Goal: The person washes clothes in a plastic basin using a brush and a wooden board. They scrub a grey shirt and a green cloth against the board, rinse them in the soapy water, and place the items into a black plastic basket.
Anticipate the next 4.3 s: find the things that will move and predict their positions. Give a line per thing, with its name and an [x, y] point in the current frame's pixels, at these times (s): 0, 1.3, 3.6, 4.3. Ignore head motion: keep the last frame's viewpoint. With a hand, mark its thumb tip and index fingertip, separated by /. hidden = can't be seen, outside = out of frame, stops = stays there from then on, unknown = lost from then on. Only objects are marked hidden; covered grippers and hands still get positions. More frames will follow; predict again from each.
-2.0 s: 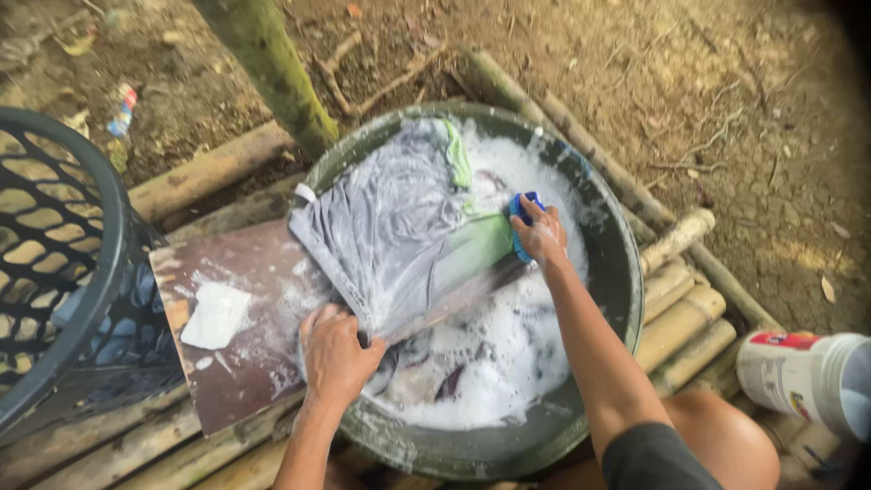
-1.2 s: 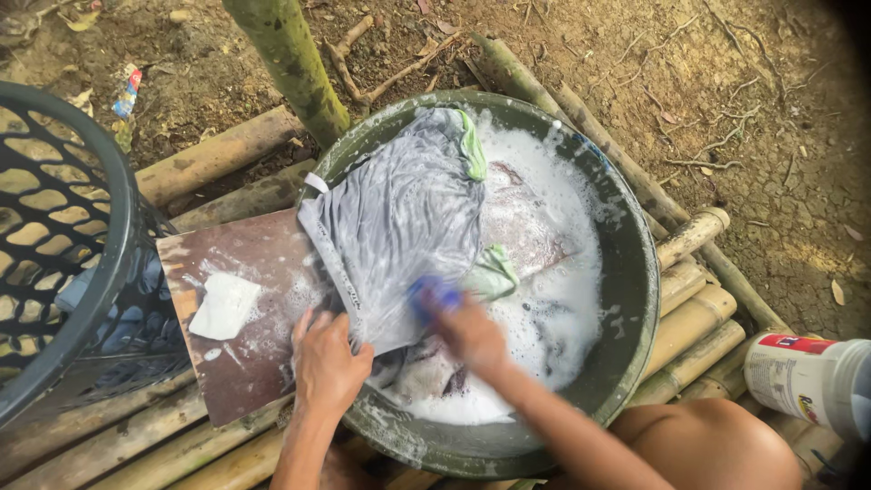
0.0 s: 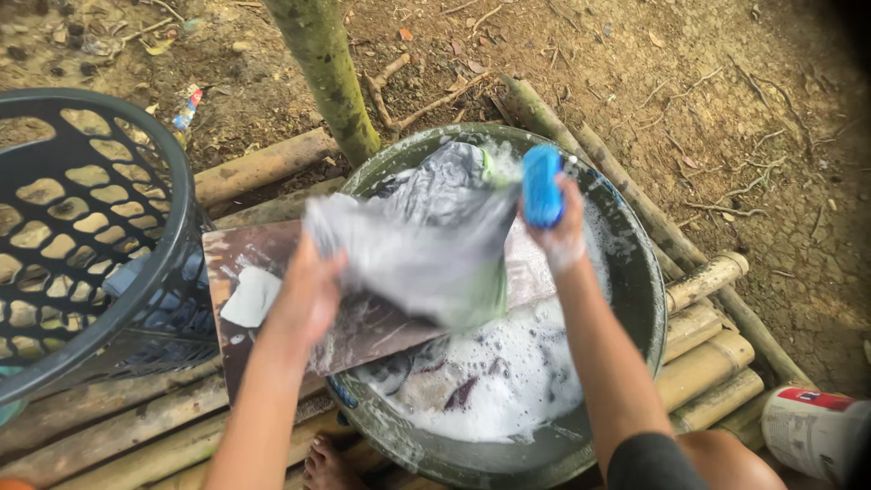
grey shirt with green trim: [422, 245] [447, 237] [431, 284] [441, 283]
blue scrub brush: [542, 186] [398, 305] [465, 223] [505, 254]
left hand: [346, 253]/[336, 209] [340, 334]/[330, 318] [340, 358]/[331, 356] [341, 362]/[331, 360]
right hand: [561, 180]/[535, 174] [436, 313]/[438, 296] [462, 260]/[471, 242] [495, 288]/[496, 272]

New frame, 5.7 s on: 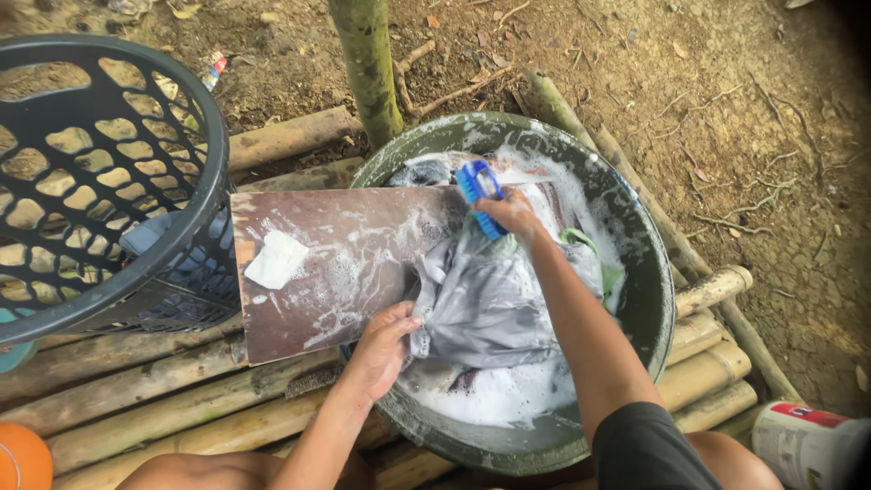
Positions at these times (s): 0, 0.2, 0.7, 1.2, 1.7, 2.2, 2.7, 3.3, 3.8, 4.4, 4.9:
grey shirt with green trim: [493, 297] [507, 289] [507, 286] [504, 272] [497, 279] [501, 284] [516, 299] [522, 288] [554, 299] [486, 275] [506, 271]
blue scrub brush: [482, 197] [517, 168] [602, 217] [604, 222] [606, 228] [606, 228] [606, 228] [606, 228] [606, 228] [571, 223] [401, 280]
left hand: [419, 318]/[424, 314] [414, 295]/[432, 287] [442, 276]/[452, 257] [450, 273]/[477, 257] [453, 272]/[474, 261] [460, 297]/[479, 272] [436, 290]/[465, 276] [404, 264]/[437, 269] [445, 367]/[461, 358] [393, 279]/[396, 269] [388, 299]/[367, 297]
right hand: [483, 203]/[492, 195] [517, 183]/[518, 169] [589, 234]/[614, 219] [585, 215]/[585, 215] [599, 315]/[581, 304] [590, 293]/[601, 290] [614, 282]/[610, 256] [681, 235]/[685, 221] [716, 229]/[734, 224] [563, 234]/[603, 220] [429, 302]/[428, 256]

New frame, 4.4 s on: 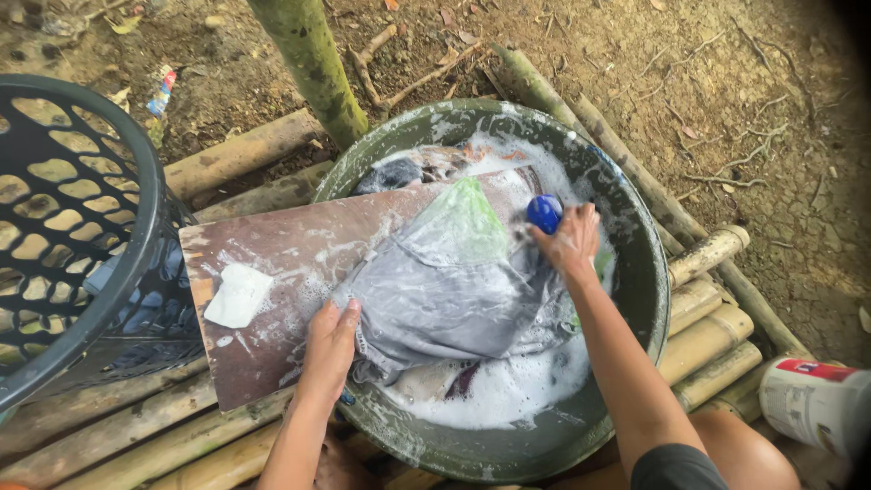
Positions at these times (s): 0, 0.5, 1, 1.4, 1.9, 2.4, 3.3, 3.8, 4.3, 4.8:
grey shirt with green trim: [456, 286] [476, 279] [467, 271] [464, 275] [460, 269] [456, 263] [494, 296] [493, 187] [465, 103] [422, 205]
blue scrub brush: [546, 216] [367, 300] [391, 283] [351, 310] [390, 258] [430, 252] [555, 299] [665, 98] [630, 64] [510, 367]
left hand: [356, 302]/[362, 290] [356, 323]/[334, 323] [341, 329]/[327, 315] [331, 323]/[322, 321] [328, 335]/[317, 315] [330, 331]/[319, 313] [408, 311]/[407, 293] [373, 86]/[389, 70] [356, 95]/[363, 89] [399, 307]/[388, 301]
right hand: [540, 228]/[580, 209] [400, 320]/[394, 272] [424, 284]/[428, 263] [382, 315]/[380, 274] [414, 271]/[421, 233] [441, 271]/[454, 248] [565, 282]/[554, 285] [681, 84]/[642, 83] [613, 74]/[608, 78] [525, 382]/[514, 352]

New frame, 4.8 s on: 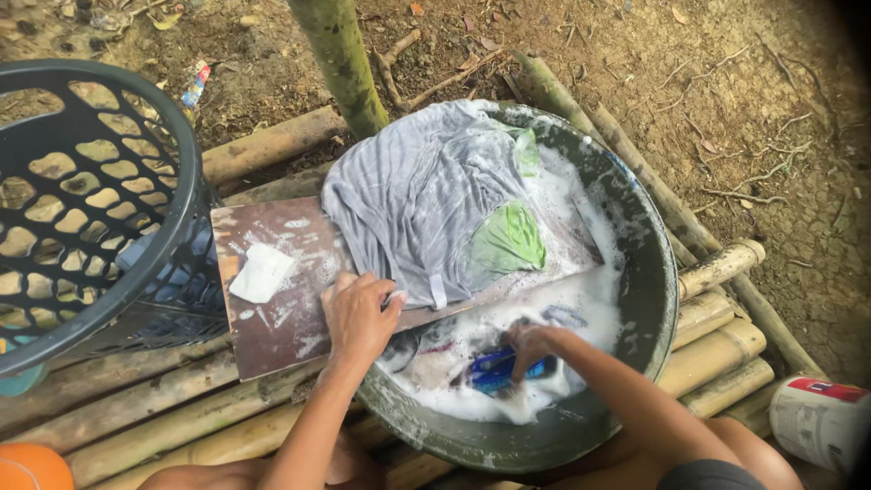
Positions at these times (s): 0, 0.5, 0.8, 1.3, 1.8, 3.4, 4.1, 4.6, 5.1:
grey shirt with green trim: [429, 204] [424, 201] [428, 210] [430, 216] [427, 210] [411, 236] [428, 224] [439, 232] [441, 235]
blue scrub brush: [508, 367] [431, 264] [570, 236] [565, 231] [561, 223] [481, 229] [538, 216] [356, 327] [351, 327]
left hand: [402, 300]/[392, 294] [393, 312]/[382, 311] [377, 328]/[369, 328] [379, 329]/[367, 330] [380, 329]/[369, 329] [331, 333]/[320, 327] [362, 296]/[369, 302] [327, 337]/[317, 336] [326, 349]/[322, 340]
right hand: [522, 382]/[512, 354] [430, 301]/[424, 274] [539, 252]/[546, 228] [535, 244]/[542, 228] [527, 247]/[541, 234] [469, 266]/[474, 245] [533, 222]/[541, 224] [397, 338]/[392, 315] [366, 348]/[357, 316]

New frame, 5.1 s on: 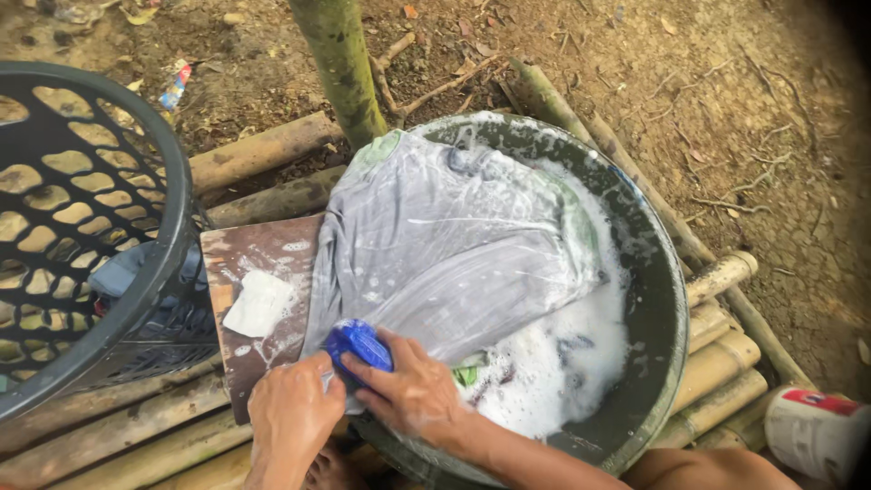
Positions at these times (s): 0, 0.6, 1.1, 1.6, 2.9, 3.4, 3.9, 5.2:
grey shirt with green trim: [452, 252] [451, 261] [446, 245] [443, 246] [444, 245] [437, 261] [441, 264] [422, 259]
blue scrub brush: [359, 351] [412, 248] [362, 318] [374, 312] [357, 363] [494, 357] [517, 395] [518, 216]
left hand: [335, 377]/[329, 367] [336, 377]/[323, 366] [338, 381]/[331, 389] [341, 381]/[333, 385] [341, 382]/[333, 384] [337, 369]/[326, 371] [333, 362]/[323, 359] [323, 372]/[318, 368]
right hand: [375, 372]/[366, 340] [409, 279]/[403, 249] [382, 338]/[356, 313] [383, 336]/[359, 317] [369, 369]/[341, 351] [496, 365]/[474, 352] [507, 419]/[474, 381] [485, 223]/[494, 197]

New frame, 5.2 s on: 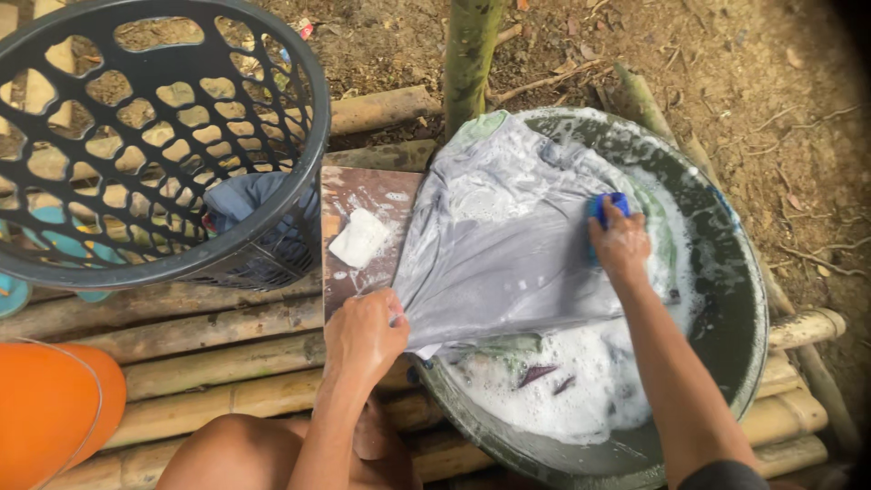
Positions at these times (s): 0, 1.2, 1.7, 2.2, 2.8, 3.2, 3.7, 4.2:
grey shirt with green trim: [517, 234] [543, 262] [547, 265] [537, 258] [534, 262] [542, 257] [537, 255] [529, 255]
blue scrub brush: [607, 218] [547, 248] [480, 286] [443, 314] [502, 290] [439, 316] [436, 310] [639, 250]
left hand: [402, 319]/[398, 314] [437, 308]/[424, 318] [417, 313]/[403, 312] [414, 312]/[402, 311] [410, 315]/[399, 312] [411, 315]/[401, 309] [413, 319]/[401, 314] [472, 256]/[484, 262]
right hand: [571, 219]/[587, 194] [524, 292]/[541, 257] [473, 317]/[482, 289] [489, 314]/[495, 285] [528, 309]/[539, 294] [471, 325]/[467, 304] [459, 325]/[472, 309] [632, 248]/[665, 233]

